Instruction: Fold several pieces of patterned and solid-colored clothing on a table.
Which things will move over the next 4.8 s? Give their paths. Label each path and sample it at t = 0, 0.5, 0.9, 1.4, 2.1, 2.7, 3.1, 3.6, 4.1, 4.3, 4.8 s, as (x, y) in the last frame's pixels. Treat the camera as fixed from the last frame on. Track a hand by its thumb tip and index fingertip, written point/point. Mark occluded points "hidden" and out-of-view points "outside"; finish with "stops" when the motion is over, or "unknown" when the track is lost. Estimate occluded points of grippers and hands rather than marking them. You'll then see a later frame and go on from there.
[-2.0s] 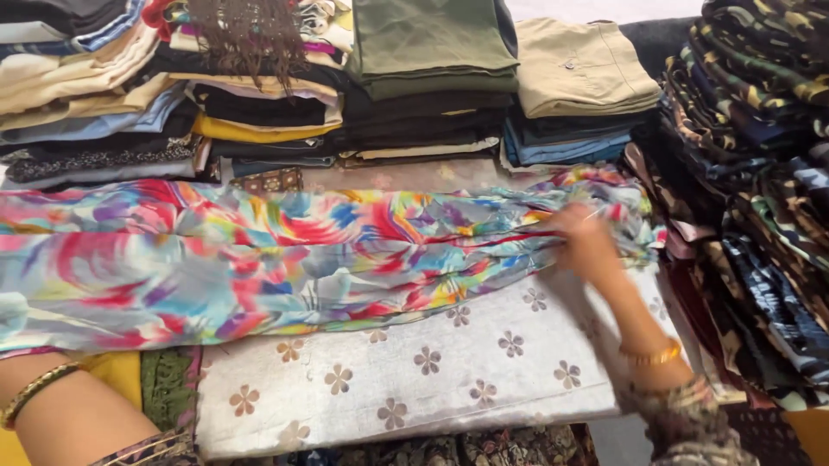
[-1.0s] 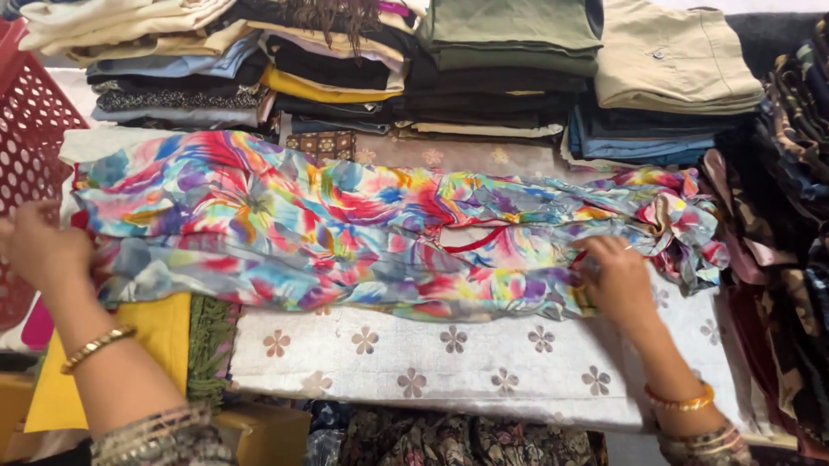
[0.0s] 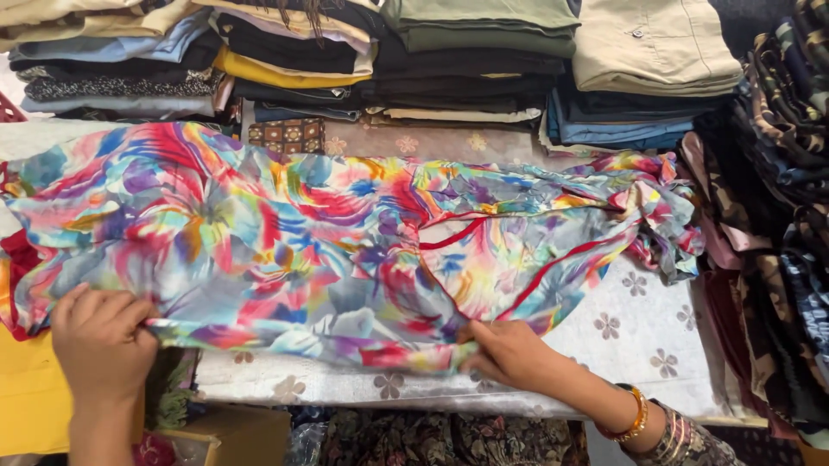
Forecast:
multicolored floral garment with red lining: (337, 246) (346, 245) (355, 235) (354, 228) (353, 230) (363, 254) stops
left hand: (138, 310)/(144, 311) (132, 324)/(144, 309) (188, 259)/(201, 254) (209, 273)/(213, 270) (249, 303)/(272, 265) (262, 357)/(290, 340) (244, 345)/(253, 304) (197, 318)/(201, 295) (145, 314)/(124, 292) (102, 313)/(80, 287) outside
right hand: (467, 358)/(465, 336) (527, 337)/(516, 322) (531, 277)/(530, 253) (563, 272)/(569, 261) (559, 279)/(539, 254) (644, 325)/(628, 305) (538, 316)/(531, 280) (520, 313)/(517, 292) (456, 336)/(435, 300) (433, 324)/(419, 295) (434, 323)/(427, 311)

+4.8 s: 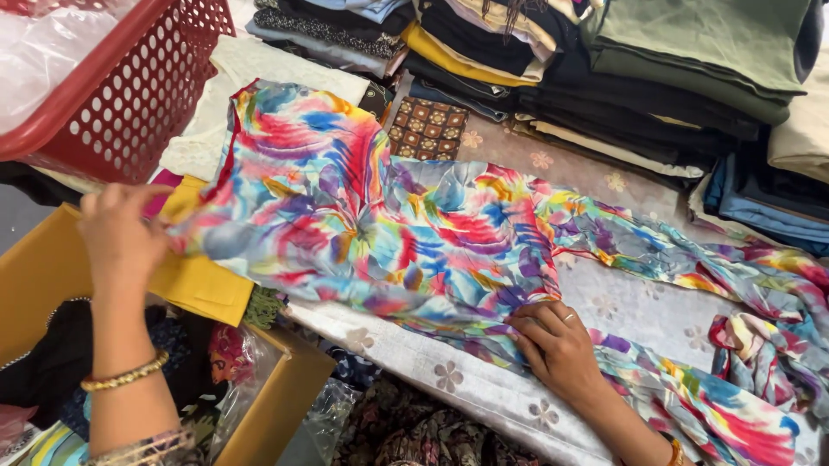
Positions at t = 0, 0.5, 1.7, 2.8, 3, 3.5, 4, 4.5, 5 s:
left hand: (172, 220)/(179, 201) (365, 323)/(380, 299) (316, 227)/(306, 189) (187, 218)/(206, 191) (202, 183)/(212, 158) (205, 198)/(219, 156) (198, 139)/(191, 141) (220, 146)/(212, 128) (289, 136)/(293, 104)
right hand: (514, 337)/(510, 323) (515, 341)/(512, 331) (503, 337)/(502, 320) (506, 337)/(504, 328) (505, 337)/(504, 329) (506, 338)/(506, 329) (508, 340)/(507, 332) (558, 299)/(559, 280) (586, 215)/(591, 185)

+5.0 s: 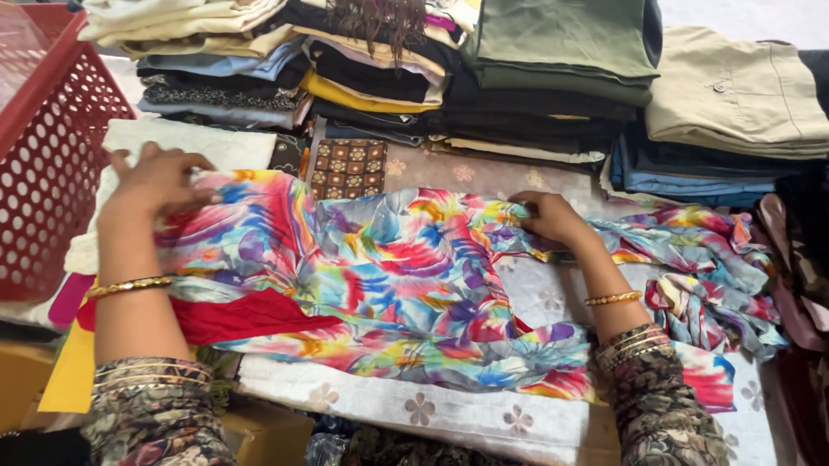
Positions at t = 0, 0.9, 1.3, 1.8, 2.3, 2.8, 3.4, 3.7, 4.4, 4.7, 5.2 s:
multicolored floral garment with red lining: (414, 278) (428, 306) (430, 312) (434, 310) (406, 308) (425, 314) (424, 320) (429, 318) (442, 314) (442, 312) (436, 318)
left hand: (214, 201)/(212, 169) (87, 227)/(87, 223) (105, 239)/(120, 219) (166, 236)/(181, 222) (383, 285)/(390, 259) (353, 265)/(349, 256) (351, 281)/(348, 271) (376, 296)/(377, 274) (411, 326)/(429, 280) (332, 334)/(337, 303) (137, 307)/(93, 243)
right hand: (520, 218)/(518, 189) (570, 273)/(558, 265) (554, 301)/(541, 293) (538, 315)/(537, 305) (648, 260)/(642, 236) (715, 254)/(735, 238) (764, 294)/(790, 291) (670, 303)/(678, 275) (751, 307)/(745, 273) (625, 302)/(610, 280) (487, 345)/(468, 326)

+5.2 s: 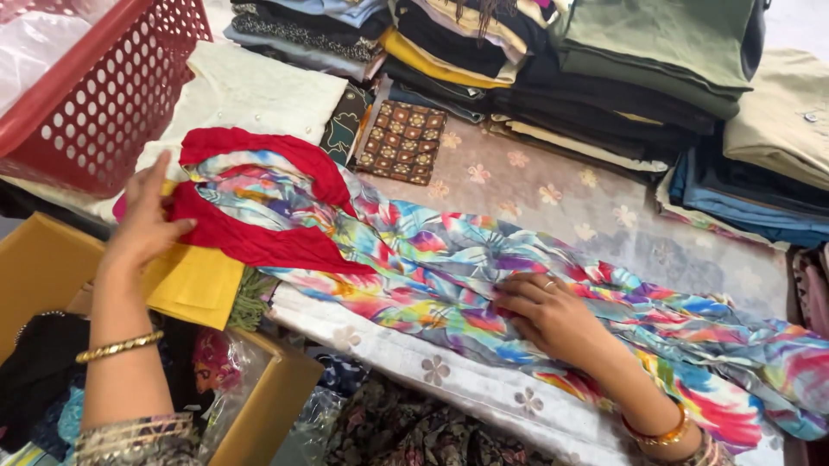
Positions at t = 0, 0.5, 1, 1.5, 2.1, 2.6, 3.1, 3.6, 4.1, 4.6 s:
multicolored floral garment with red lining: (466, 287) (463, 282) (538, 298) (534, 300) (448, 241) (362, 203) (375, 198) (381, 201) (386, 200) (389, 198)
left hand: (186, 219)/(159, 150) (192, 167)/(199, 153) (427, 257)/(449, 236) (368, 259)/(374, 216) (260, 126)/(278, 81) (188, 143)/(193, 144) (489, 289)/(535, 240) (606, 228)/(621, 205) (590, 188)/(600, 161) (599, 197)/(612, 172)
right hand: (514, 322)/(497, 301) (505, 326)/(495, 314) (504, 324)/(496, 312) (499, 324)/(491, 312) (509, 333)/(495, 310) (535, 321)/(526, 297) (623, 294)/(625, 274) (606, 287)/(657, 230) (647, 310)/(657, 294) (620, 281)/(626, 270)

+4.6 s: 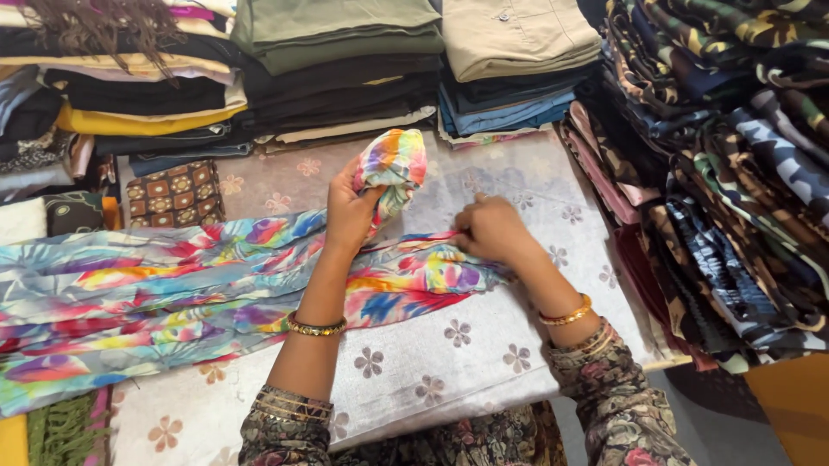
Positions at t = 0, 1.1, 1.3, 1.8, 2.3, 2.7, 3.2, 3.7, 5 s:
multicolored floral garment with red lining: (181, 295) (193, 294) (187, 303) (174, 315) (179, 307) (189, 307) (192, 297) (204, 298) (178, 300)
left hand: (390, 180)/(387, 153) (270, 243)/(260, 216) (211, 261)/(194, 238) (245, 282)/(220, 251) (259, 278)/(243, 247) (262, 349)/(276, 317) (234, 301)/(244, 279) (323, 295)/(322, 285) (390, 271)/(388, 229)
right hand: (451, 238)/(450, 226) (456, 260)/(438, 229) (491, 229)/(474, 211) (469, 300)/(440, 233) (493, 241)/(474, 209) (495, 265)/(472, 245) (487, 215)/(477, 196) (510, 231)/(500, 225) (450, 221)/(452, 182)

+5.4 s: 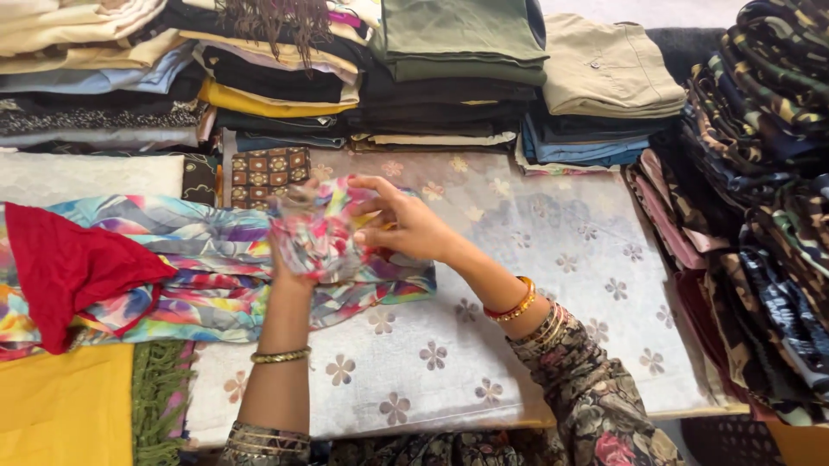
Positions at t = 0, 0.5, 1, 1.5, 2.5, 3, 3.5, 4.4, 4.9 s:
multicolored floral garment with red lining: (194, 269) (193, 269) (256, 276) (415, 272) (419, 279) (416, 279) (414, 279) (415, 274) (370, 279)
left hand: (276, 192)/(319, 178) (294, 209)/(284, 195) (350, 224)/(345, 210) (367, 256)/(366, 226) (483, 254)/(487, 230) (480, 247)/(463, 217) (488, 236)/(510, 214) (413, 315)/(427, 272) (91, 305)/(98, 274)
right hand: (363, 236)/(358, 183) (393, 254)/(402, 204) (473, 252)/(465, 215) (593, 252)/(588, 213) (536, 234)/(535, 222) (482, 315)/(474, 264) (522, 247)/(523, 233) (568, 242)/(581, 215) (596, 236)/(613, 212)

